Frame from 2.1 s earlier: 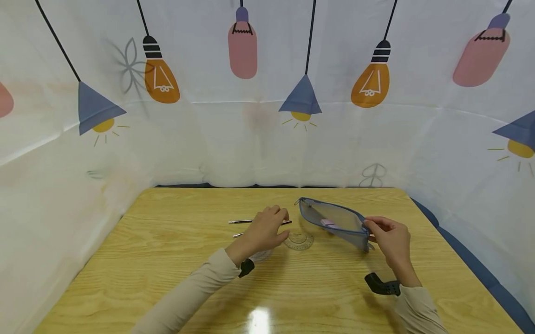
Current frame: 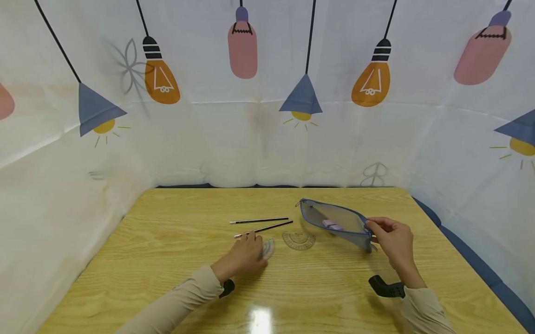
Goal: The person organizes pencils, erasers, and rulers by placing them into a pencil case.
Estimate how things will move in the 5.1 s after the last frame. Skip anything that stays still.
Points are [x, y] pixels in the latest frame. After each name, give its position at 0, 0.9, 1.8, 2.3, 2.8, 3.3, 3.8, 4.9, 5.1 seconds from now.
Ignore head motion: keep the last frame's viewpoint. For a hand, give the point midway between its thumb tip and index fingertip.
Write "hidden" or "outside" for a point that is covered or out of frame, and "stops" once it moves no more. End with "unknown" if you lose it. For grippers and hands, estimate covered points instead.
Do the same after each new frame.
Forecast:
frosted plastic protractor: [266, 249] [266, 248] [267, 246] [269, 242] [270, 240] [272, 238] [276, 235] [286, 230] [289, 229]
left hand: [263, 259] [262, 258] [264, 251] [268, 245] [269, 245] [272, 241] [276, 238] [290, 233] [292, 233]

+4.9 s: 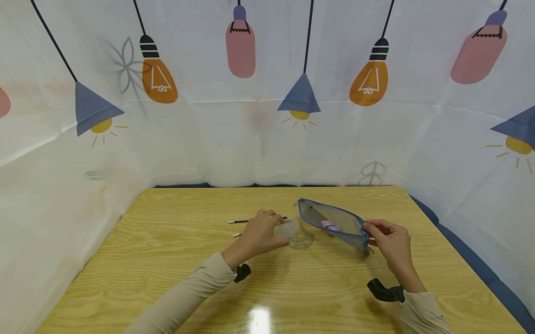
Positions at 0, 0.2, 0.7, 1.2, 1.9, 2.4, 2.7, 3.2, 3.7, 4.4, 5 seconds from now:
frosted plastic protractor: [285, 229] [287, 228] [293, 225] [299, 223] [307, 220] [312, 219] [315, 219] [320, 219] [325, 221] [328, 223] [330, 225]
left hand: [288, 233] [291, 232] [295, 230] [300, 229] [309, 226] [315, 223] [319, 222] [324, 224] [329, 225] stops

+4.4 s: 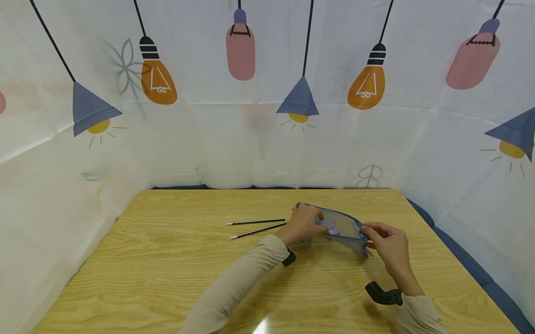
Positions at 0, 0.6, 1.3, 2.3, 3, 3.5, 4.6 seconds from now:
left hand: [329, 227] [329, 229] [328, 227] [314, 220] [304, 228] [301, 238] [301, 249]

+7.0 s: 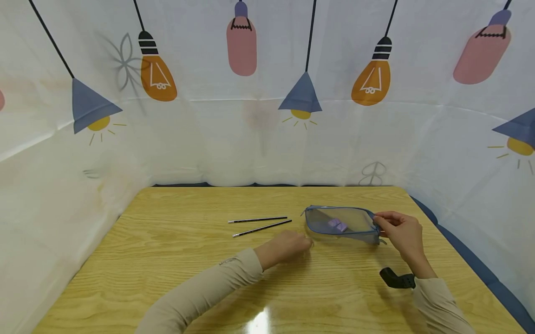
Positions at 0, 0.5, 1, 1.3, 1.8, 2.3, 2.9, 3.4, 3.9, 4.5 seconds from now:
clear plastic protractor: [309, 240] [306, 236] [305, 231] [306, 227] [310, 221] [315, 222] [320, 223] [324, 224] [326, 227] hidden
left hand: [305, 250] [302, 246] [304, 238] [305, 234] [305, 229] [309, 230] [315, 229] [319, 231] [324, 232] [326, 230]
right hand: [379, 219] [377, 219] [373, 221] [370, 222] [370, 224] [370, 226] stops

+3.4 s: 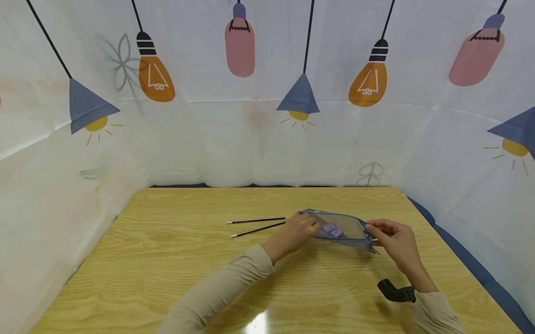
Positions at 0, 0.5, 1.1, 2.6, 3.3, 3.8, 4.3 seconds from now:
left hand: [317, 232] [322, 232] [324, 230] [318, 228] [300, 227] [285, 225] [272, 224]

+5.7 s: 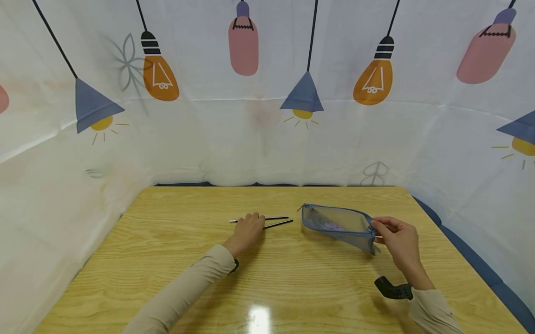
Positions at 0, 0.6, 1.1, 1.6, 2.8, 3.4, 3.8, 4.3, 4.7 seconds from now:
black pencil: [267, 227] [269, 229] [267, 227] [267, 226] [270, 225] [274, 221] [278, 219] [284, 218] [286, 219]
left hand: [260, 229] [263, 232] [260, 231] [261, 229] [263, 227] [267, 226] [272, 225] [277, 222] [280, 222]

